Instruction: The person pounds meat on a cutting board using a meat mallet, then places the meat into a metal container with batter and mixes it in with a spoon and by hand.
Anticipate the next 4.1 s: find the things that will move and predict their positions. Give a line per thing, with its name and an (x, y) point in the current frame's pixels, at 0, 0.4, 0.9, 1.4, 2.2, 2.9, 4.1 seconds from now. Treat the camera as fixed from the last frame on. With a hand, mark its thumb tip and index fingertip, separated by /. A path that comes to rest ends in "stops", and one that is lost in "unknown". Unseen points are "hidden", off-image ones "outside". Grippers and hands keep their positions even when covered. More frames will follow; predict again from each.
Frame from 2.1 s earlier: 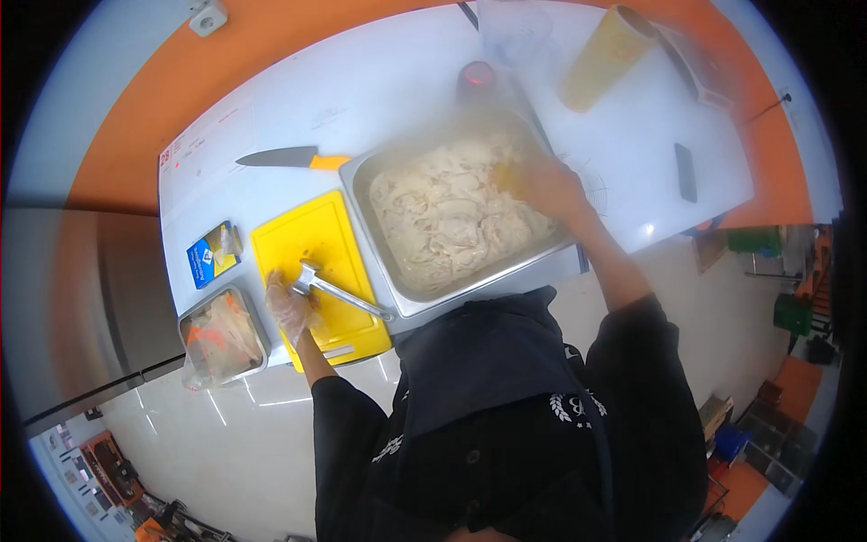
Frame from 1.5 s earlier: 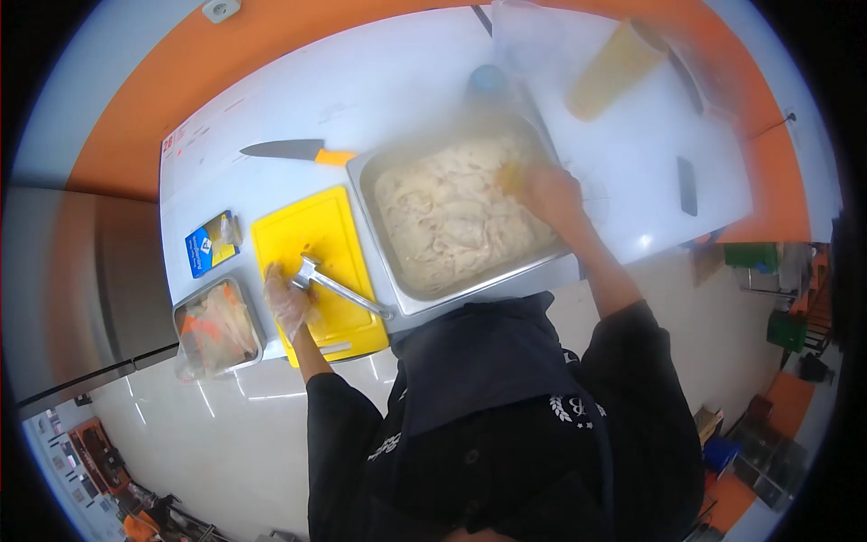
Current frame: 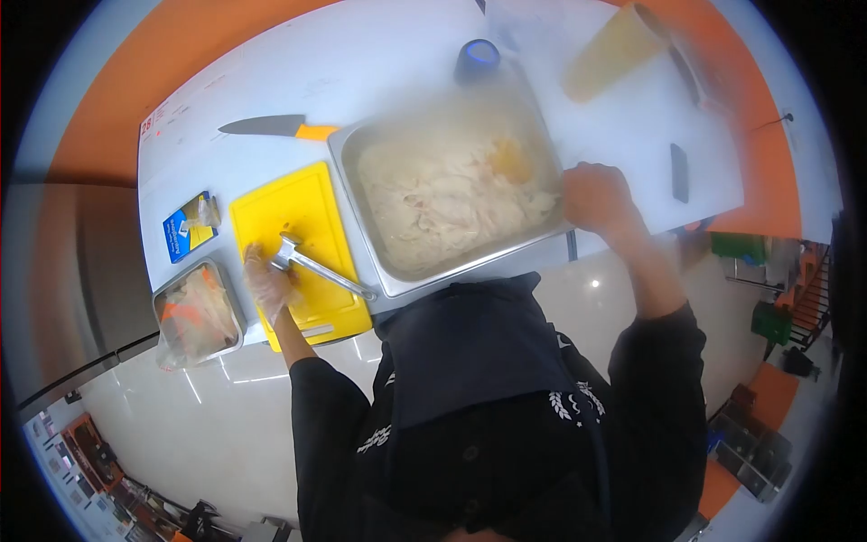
metal spoon: (553, 201) (533, 211) (538, 215) (535, 209) (538, 197) hidden hidden
right hand: (572, 194)/(572, 194) (548, 201)/(548, 203) (549, 203)/(554, 206) (570, 199)/(573, 210) (546, 183)/(546, 180) (510, 192)/(517, 198) (540, 199)/(543, 199)

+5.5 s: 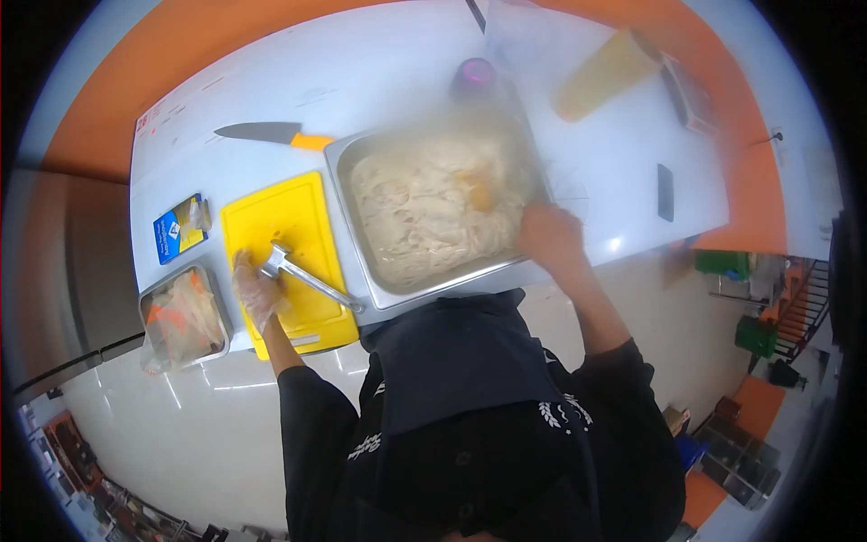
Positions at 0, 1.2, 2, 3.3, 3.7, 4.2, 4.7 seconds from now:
metal spoon: hidden (514, 189) (514, 188) (518, 217) (530, 221) (522, 213) (531, 208)
right hand: (530, 223)/(531, 225) (517, 203)/(520, 207) (527, 203)/(518, 209) (534, 214)/(535, 214) (549, 216)/(549, 217) (548, 213)/(551, 220) (549, 207)/(554, 207)

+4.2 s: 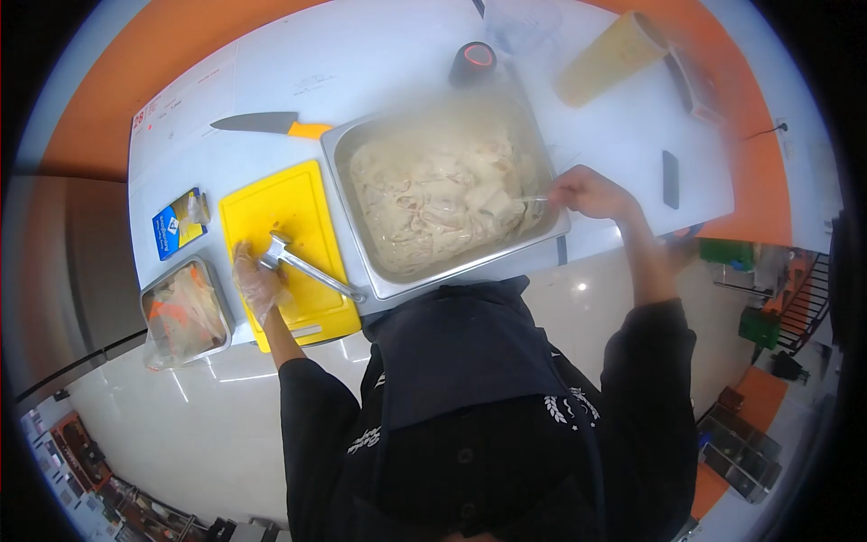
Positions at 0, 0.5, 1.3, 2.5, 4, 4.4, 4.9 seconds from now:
metal spoon: (526, 199) (535, 194) (539, 196) (542, 201) (535, 198) (514, 192) (495, 192)
right hand: (553, 199)/(556, 206) (554, 193)/(558, 193) (556, 192)/(558, 192) (553, 189)/(559, 195) (551, 206)/(557, 208) (531, 206)/(536, 209) (518, 211)/(526, 216)

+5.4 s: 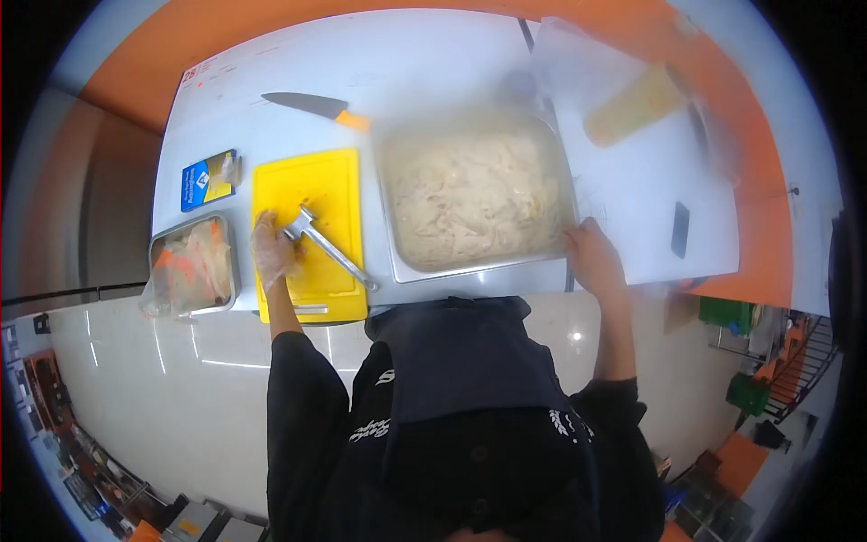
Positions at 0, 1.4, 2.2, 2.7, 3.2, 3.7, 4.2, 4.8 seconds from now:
small raw meat scraps: (305, 202) hidden (301, 263) (302, 262) (313, 252) (325, 251) (324, 258) (339, 252)
left hand: (277, 222)/(276, 210) (309, 259)/(301, 243) (295, 282)/(284, 270) (292, 278)/(290, 268) (313, 259)/(312, 257) (318, 255)/(316, 256) (326, 255)/(320, 257) (335, 262)/(339, 258)
right hand: (574, 237)/(574, 233) (571, 258)/(578, 241) (574, 251)/(578, 236) (572, 246)/(576, 230) (574, 246)/(580, 230) (571, 254)/(574, 241) stops

